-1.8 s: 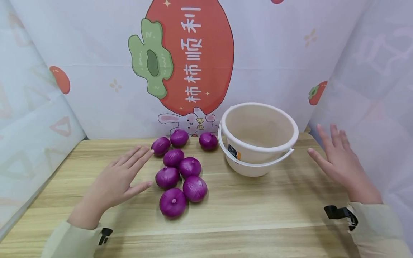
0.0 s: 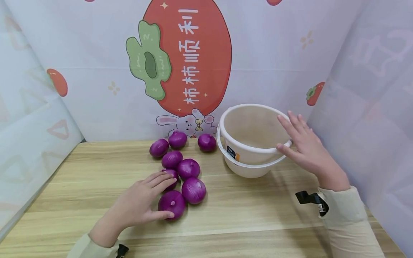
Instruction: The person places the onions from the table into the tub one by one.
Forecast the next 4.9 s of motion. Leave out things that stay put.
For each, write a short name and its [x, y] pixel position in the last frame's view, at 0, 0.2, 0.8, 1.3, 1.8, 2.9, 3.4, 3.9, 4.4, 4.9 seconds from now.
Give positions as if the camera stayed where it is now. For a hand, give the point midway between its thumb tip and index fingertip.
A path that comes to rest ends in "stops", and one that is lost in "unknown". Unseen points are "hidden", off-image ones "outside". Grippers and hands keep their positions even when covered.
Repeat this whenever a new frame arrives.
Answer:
red onion: [172, 205] [172, 205] [172, 205] [172, 206] [172, 208] [170, 208] [168, 207] [166, 199] [164, 198] [164, 196]
left hand: [175, 198] [174, 200] [176, 206] [178, 208] [176, 212] [174, 210] [171, 209] [169, 202] [168, 200] [167, 198]

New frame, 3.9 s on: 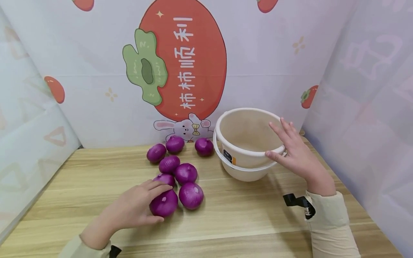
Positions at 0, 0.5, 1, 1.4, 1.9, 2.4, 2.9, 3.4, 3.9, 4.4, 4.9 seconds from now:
red onion: [164, 203] [162, 202] [161, 200] [161, 196] [163, 190] [168, 185] [177, 182] [186, 181] [192, 178] [199, 174] [207, 170]
left hand: [166, 206] [165, 204] [164, 201] [164, 198] [166, 194] [171, 189] [178, 186] [189, 184] [195, 181] [203, 177] [209, 173]

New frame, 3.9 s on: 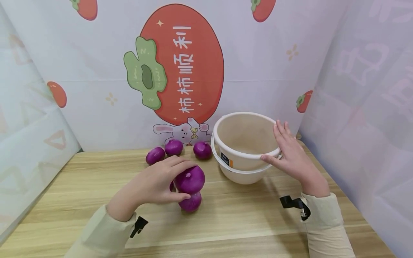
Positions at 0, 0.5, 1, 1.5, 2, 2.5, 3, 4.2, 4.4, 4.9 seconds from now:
red onion: [190, 179] [197, 175] [204, 171] [212, 164] [219, 155] [226, 148] [232, 143] [244, 138] [245, 142] [236, 152]
left hand: [193, 182] [200, 178] [206, 174] [215, 167] [221, 158] [229, 151] [235, 145] [248, 140] [247, 141] [243, 143]

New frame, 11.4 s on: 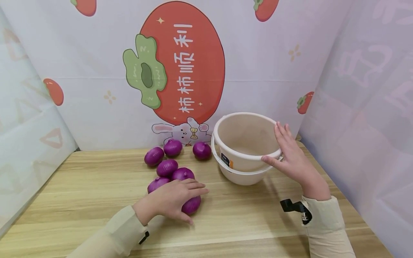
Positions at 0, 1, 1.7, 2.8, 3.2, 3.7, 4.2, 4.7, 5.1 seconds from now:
red onion: [190, 202] [190, 202] [191, 203] [190, 202] [189, 202] [189, 200] [188, 199] [185, 198] [183, 195]
left hand: [201, 209] [199, 209] [198, 211] [197, 209] [196, 208] [195, 207] [194, 204] [192, 203] [190, 200]

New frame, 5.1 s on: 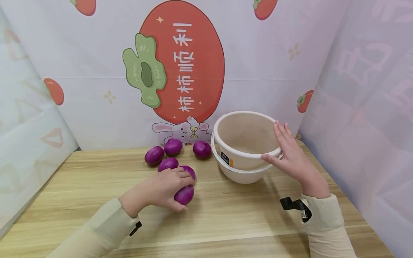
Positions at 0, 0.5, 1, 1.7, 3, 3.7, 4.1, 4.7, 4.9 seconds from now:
red onion: [183, 193] [185, 190] [186, 185] [186, 176] [187, 165] [196, 158] [204, 153] [214, 142] [219, 139]
left hand: [190, 198] [192, 197] [193, 190] [194, 181] [197, 169] [205, 161] [215, 156] [225, 146] [229, 143]

